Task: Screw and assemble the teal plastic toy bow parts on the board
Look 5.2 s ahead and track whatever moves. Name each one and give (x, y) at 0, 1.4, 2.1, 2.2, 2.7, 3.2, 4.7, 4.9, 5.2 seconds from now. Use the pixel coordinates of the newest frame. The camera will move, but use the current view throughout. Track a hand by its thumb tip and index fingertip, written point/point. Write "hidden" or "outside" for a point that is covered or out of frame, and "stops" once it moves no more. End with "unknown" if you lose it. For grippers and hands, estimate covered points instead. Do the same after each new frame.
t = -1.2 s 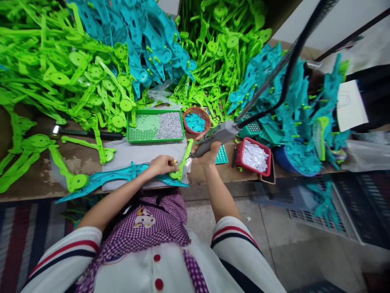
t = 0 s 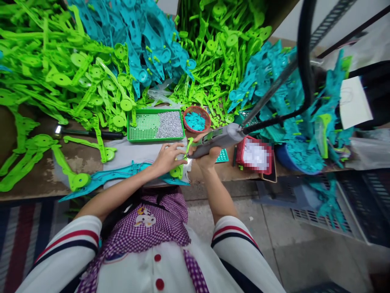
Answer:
grey electric screwdriver: (218, 139) (217, 127) (164, 102) (164, 100) (164, 100) (165, 98) (207, 161) (191, 139) (164, 102)
left hand: (184, 162)/(185, 156) (177, 168)/(176, 167) (177, 163)/(177, 162) (178, 163)/(177, 162) (176, 162)/(177, 162) (177, 163)/(177, 161) (178, 164)/(177, 163) (178, 163)/(176, 163) (162, 164)/(164, 163)
right hand: (219, 151)/(195, 140) (205, 130)/(184, 125) (156, 99)/(149, 105) (157, 98)/(150, 104) (157, 97)/(149, 102) (158, 93)/(149, 99) (206, 172)/(190, 162) unknown

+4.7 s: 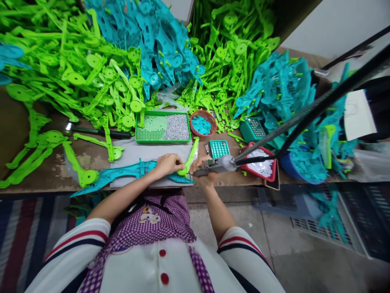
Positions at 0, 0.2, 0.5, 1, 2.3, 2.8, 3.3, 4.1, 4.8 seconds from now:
grey electric screwdriver: (216, 166) (202, 144) (178, 107) (147, 104) stops
left hand: (183, 166)/(182, 166) (184, 166)/(182, 165) (169, 166)/(171, 165) (142, 174)/(152, 171) (140, 173)/(146, 172) (138, 165)/(142, 164) (138, 173)/(142, 171) (144, 170)/(145, 171) (141, 166)/(137, 168)

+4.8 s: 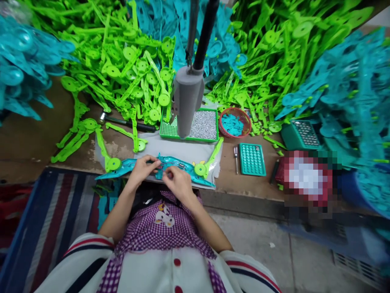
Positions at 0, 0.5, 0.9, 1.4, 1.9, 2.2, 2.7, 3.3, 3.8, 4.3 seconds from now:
left hand: (163, 162)/(158, 163) (165, 163)/(162, 167) (165, 162)/(161, 166) (164, 165)/(162, 169) (164, 163)/(161, 168) (164, 164)/(162, 168) (164, 166)/(165, 166) (164, 164)/(163, 165) (166, 170)/(168, 164) (166, 173)/(167, 163)
right hand: (163, 173)/(163, 174) (169, 153)/(166, 153) (167, 159)/(166, 158) (167, 159)/(165, 160) (165, 158)/(165, 159) (166, 158)/(166, 160) (165, 160)/(167, 161) (166, 160)/(166, 161) (166, 161)/(166, 161) (181, 136)/(174, 136)

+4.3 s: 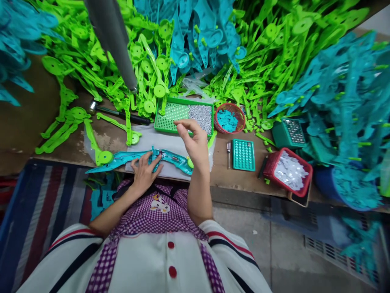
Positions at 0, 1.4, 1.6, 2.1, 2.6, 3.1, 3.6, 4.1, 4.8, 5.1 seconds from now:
left hand: (161, 166)/(162, 156) (161, 164)/(162, 157) (160, 164)/(162, 157) (161, 163)/(162, 158) (161, 156)/(162, 156) (161, 157)/(164, 158) (161, 157)/(164, 158) (161, 156)/(164, 158) (163, 165)/(166, 156) (162, 162)/(166, 155)
right hand: (177, 129)/(170, 129) (173, 168)/(168, 161) (173, 171)/(169, 161) (168, 160)/(169, 158) (170, 165)/(168, 161) (177, 172)/(173, 160) (180, 173)/(175, 160) (180, 172)/(175, 160) (186, 151)/(181, 142) (203, 113)/(195, 106)

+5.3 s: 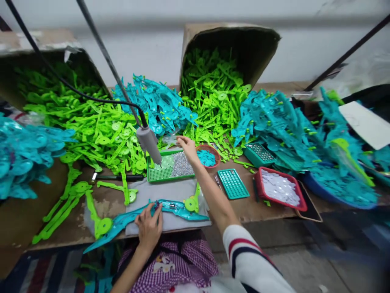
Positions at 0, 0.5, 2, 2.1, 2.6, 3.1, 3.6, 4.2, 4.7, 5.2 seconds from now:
teal bow base with green limbs: (155, 207) (156, 210) (154, 208) (153, 209) (150, 212) (149, 213) (145, 230) (147, 223) (146, 224) (148, 219)
teal bow cover shell: hidden hidden (235, 154) (236, 157) (184, 203) (162, 211) (148, 214) (146, 214) (147, 218) (149, 214)
left hand: (158, 216)/(161, 207) (156, 214)/(159, 208) (157, 215)/(160, 206) (158, 215)/(160, 206) (163, 218)/(162, 207) (161, 221)/(163, 215) (145, 250)/(149, 237) (94, 247)/(95, 237) (95, 248)/(95, 238) (122, 231)/(121, 218)
right hand: (180, 141)/(176, 141) (257, 138)/(255, 138) (237, 180)/(227, 182) (234, 197)/(224, 193) (207, 227)/(204, 219) (182, 217)/(178, 203) (167, 210)/(163, 203) (167, 206)/(166, 198) (195, 215)/(194, 207) (163, 223)/(159, 213)

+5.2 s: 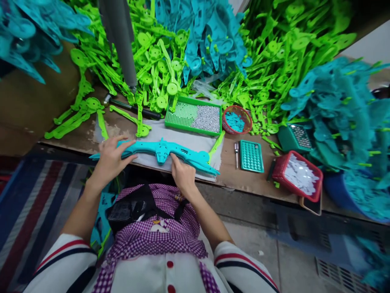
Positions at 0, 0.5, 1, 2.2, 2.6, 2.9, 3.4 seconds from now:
teal bow base with green limbs: (161, 154) (160, 153) (160, 153) (161, 153) (160, 154) (161, 154) (170, 156)
teal bow cover shell: (162, 150) (162, 149) (161, 149) (162, 150) (161, 150) (162, 150) (171, 152)
left hand: (135, 153)/(135, 142) (144, 150)/(145, 143) (144, 151)/(145, 142) (146, 152)/(147, 144) (147, 152)/(146, 145) (148, 152)/(146, 145) (156, 155)/(155, 148)
right hand: (174, 163)/(171, 155) (177, 167)/(169, 153) (177, 166)/(171, 154) (191, 164)/(190, 154) (190, 163)/(190, 154) (206, 167)/(206, 157) (191, 169)/(188, 157)

